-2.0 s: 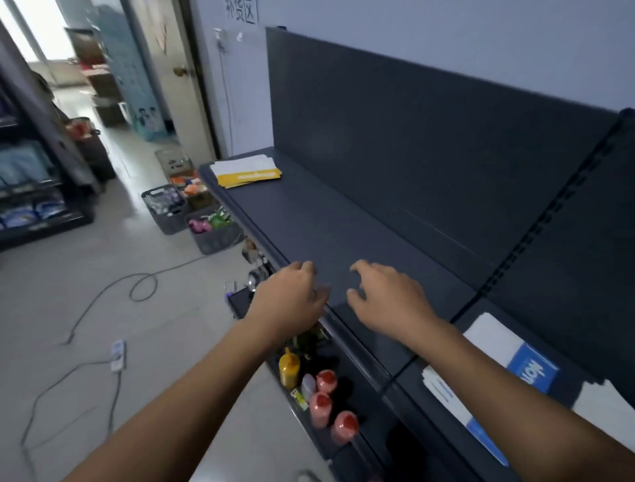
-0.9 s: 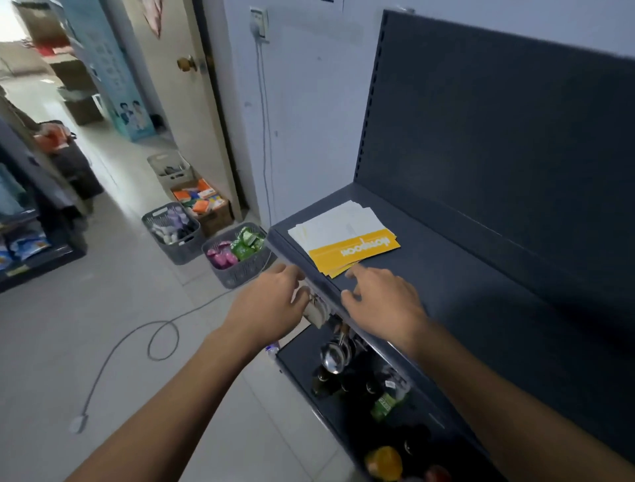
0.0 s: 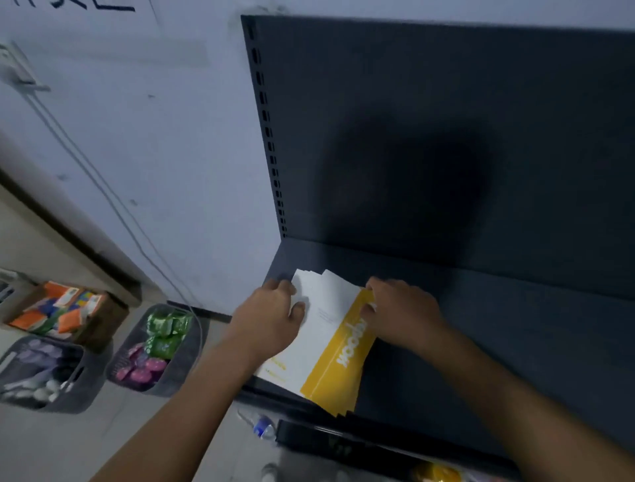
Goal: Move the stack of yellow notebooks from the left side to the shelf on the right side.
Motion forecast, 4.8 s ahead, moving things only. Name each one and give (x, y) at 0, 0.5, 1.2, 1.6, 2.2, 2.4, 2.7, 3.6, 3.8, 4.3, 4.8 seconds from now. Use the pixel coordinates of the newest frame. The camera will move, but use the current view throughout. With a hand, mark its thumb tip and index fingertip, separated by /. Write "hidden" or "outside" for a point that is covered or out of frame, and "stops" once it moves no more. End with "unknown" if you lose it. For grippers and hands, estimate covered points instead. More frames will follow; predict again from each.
stack of yellow notebooks: (322, 340) (321, 338) (302, 336) (291, 333) (336, 327) (389, 347) (529, 412) outside outside outside hidden
left hand: (300, 297)/(292, 289) (301, 303)/(286, 288) (283, 301)/(273, 298) (262, 297)/(265, 285) (322, 290)/(310, 247) (370, 304)/(365, 258) (519, 367)/(526, 305) outside outside outside unknown
right hand: (364, 304)/(370, 298) (342, 324)/(371, 306) (324, 330)/(349, 317) (314, 333)/(329, 328) (359, 319)/(369, 331) (414, 344)/(426, 348) (580, 417)/(617, 425) outside outside unknown

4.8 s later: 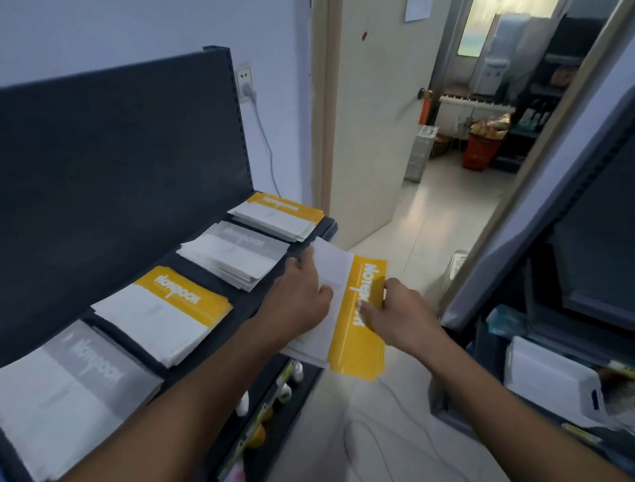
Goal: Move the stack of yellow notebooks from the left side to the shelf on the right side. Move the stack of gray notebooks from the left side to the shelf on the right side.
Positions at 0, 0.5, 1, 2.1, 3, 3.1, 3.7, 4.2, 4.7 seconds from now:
stack of yellow notebooks: (342, 310) (344, 232) (297, 213) (272, 211) stops
left hand: (328, 283)/(313, 243) (328, 207)/(313, 184) (285, 204)/(253, 185) (193, 260)/(175, 265) outside unknown
right hand: (360, 298)/(380, 297) (355, 215)/(364, 215) (305, 191)/(299, 184) (207, 247)/(194, 248) outside outside unknown

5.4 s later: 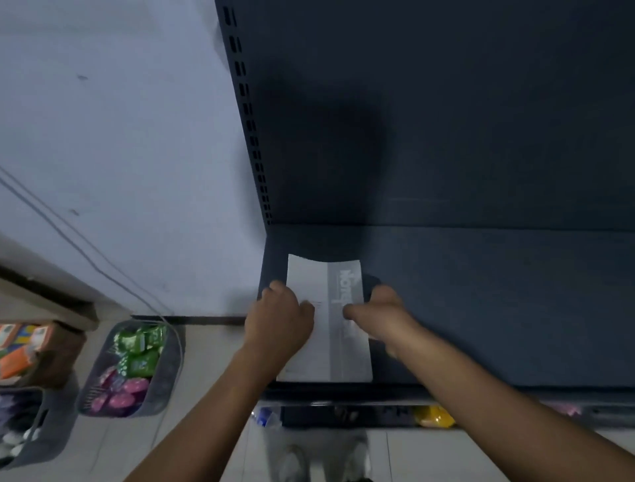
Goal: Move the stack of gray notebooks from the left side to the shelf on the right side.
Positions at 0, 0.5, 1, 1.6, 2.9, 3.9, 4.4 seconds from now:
stack of gray notebooks: (325, 320) (343, 289) (463, 302) outside outside outside outside
left hand: (303, 297)/(284, 297) (308, 272)/(308, 263) (442, 285)/(432, 238) outside outside outside outside
right hand: (348, 311)/(359, 310) (354, 289)/(377, 269) (483, 309)/(504, 275) outside outside outside outside

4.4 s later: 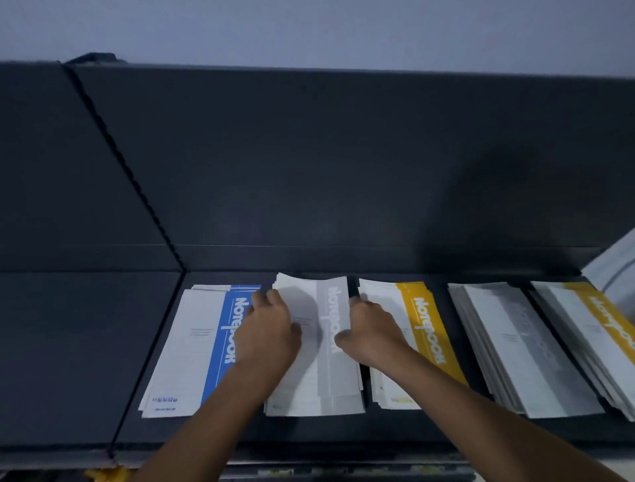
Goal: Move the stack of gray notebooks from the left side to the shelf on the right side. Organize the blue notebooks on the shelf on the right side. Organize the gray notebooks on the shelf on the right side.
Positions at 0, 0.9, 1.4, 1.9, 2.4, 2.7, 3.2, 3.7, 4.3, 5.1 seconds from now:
stack of gray notebooks: (315, 345) (307, 340) (307, 340) (307, 340) (307, 340) (307, 340) (307, 340) (307, 340) (312, 344) (316, 318)
stack of blue notebooks: (198, 350) (207, 349) (218, 347) (196, 298) (197, 317) (200, 316) (213, 338) (212, 349) (198, 346) (198, 346)
left hand: (295, 320)/(274, 298) (190, 322)/(167, 305) (203, 318)/(182, 312) (165, 294)/(163, 268) (151, 301)/(158, 288) (158, 307)/(156, 295) (184, 317)/(172, 312) (216, 309)/(204, 286) (315, 328)/(275, 303) (303, 310)/(274, 281)
right hand: (343, 333)/(350, 310) (227, 311)/(243, 304) (214, 317)/(245, 301) (212, 295)/(221, 273) (211, 314)/(220, 292) (212, 318)/(217, 306) (231, 313)/(230, 316) (251, 310)/(265, 289) (319, 326)/(342, 306) (326, 306)/(355, 271)

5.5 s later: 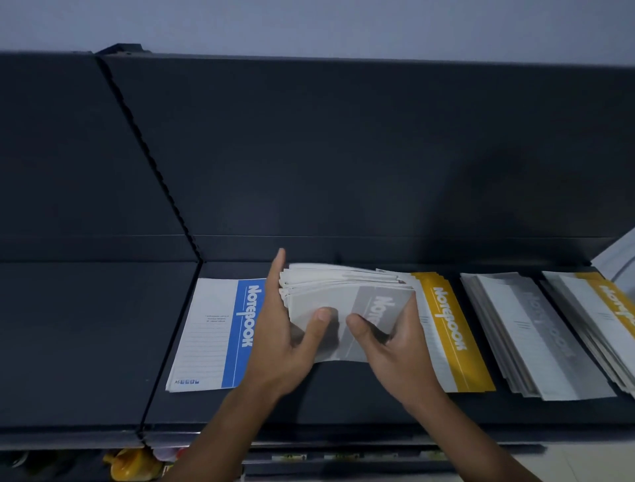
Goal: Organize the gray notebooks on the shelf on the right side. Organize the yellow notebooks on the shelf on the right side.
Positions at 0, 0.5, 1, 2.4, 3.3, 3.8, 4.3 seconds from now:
stack of gray notebooks: (345, 313) (343, 311) (343, 303) (319, 331) stops
stack of yellow notebooks: (449, 333) (449, 333) (449, 333) (426, 333) (452, 294) (456, 302) (441, 308)
left hand: (327, 303)/(278, 251) (316, 312)/(311, 283) (318, 296)/(303, 269) (424, 314)/(388, 278) (451, 301)/(431, 268) (461, 295)/(441, 267) (437, 295)/(415, 286)
right hand: (351, 312)/(379, 278) (351, 315)/(377, 283) (353, 304)/(374, 278) (441, 311)/(455, 311) (486, 303)/(499, 281) (478, 307)/(492, 279) (472, 298)/(478, 283)

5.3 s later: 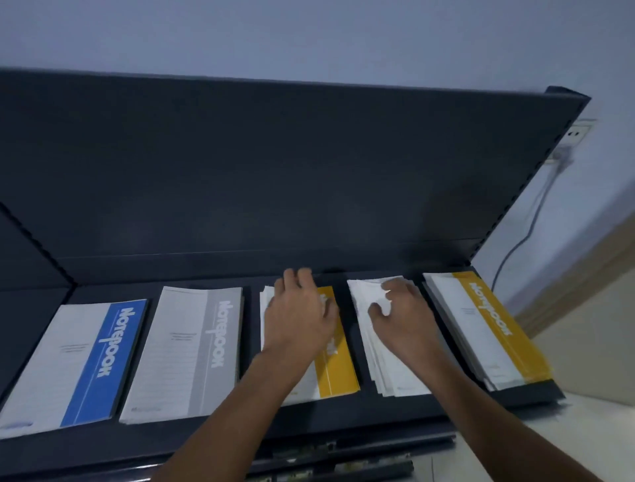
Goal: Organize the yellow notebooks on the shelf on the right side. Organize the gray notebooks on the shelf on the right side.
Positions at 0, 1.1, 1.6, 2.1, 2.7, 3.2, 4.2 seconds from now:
stack of yellow notebooks: (486, 328) (486, 328) (486, 328) (486, 328) (486, 328) (470, 331) (483, 286)
stack of yellow notebooks: (313, 346) (297, 343) stops
stack of gray notebooks: (397, 343) (441, 299) (464, 307) (445, 305) (406, 333) (394, 331) (394, 331)
left hand: (333, 293)/(309, 268) (402, 303)/(392, 284) (426, 310)/(399, 278) (411, 312)/(397, 286) (383, 311)/(360, 304) (473, 305)/(454, 286) (515, 277)/(500, 259)
right hand: (373, 303)/(382, 288) (425, 305)/(448, 269) (438, 316)/(460, 284) (436, 314)/(451, 288) (405, 316)/(424, 298) (489, 302)/(503, 292) (528, 291)/(544, 267)

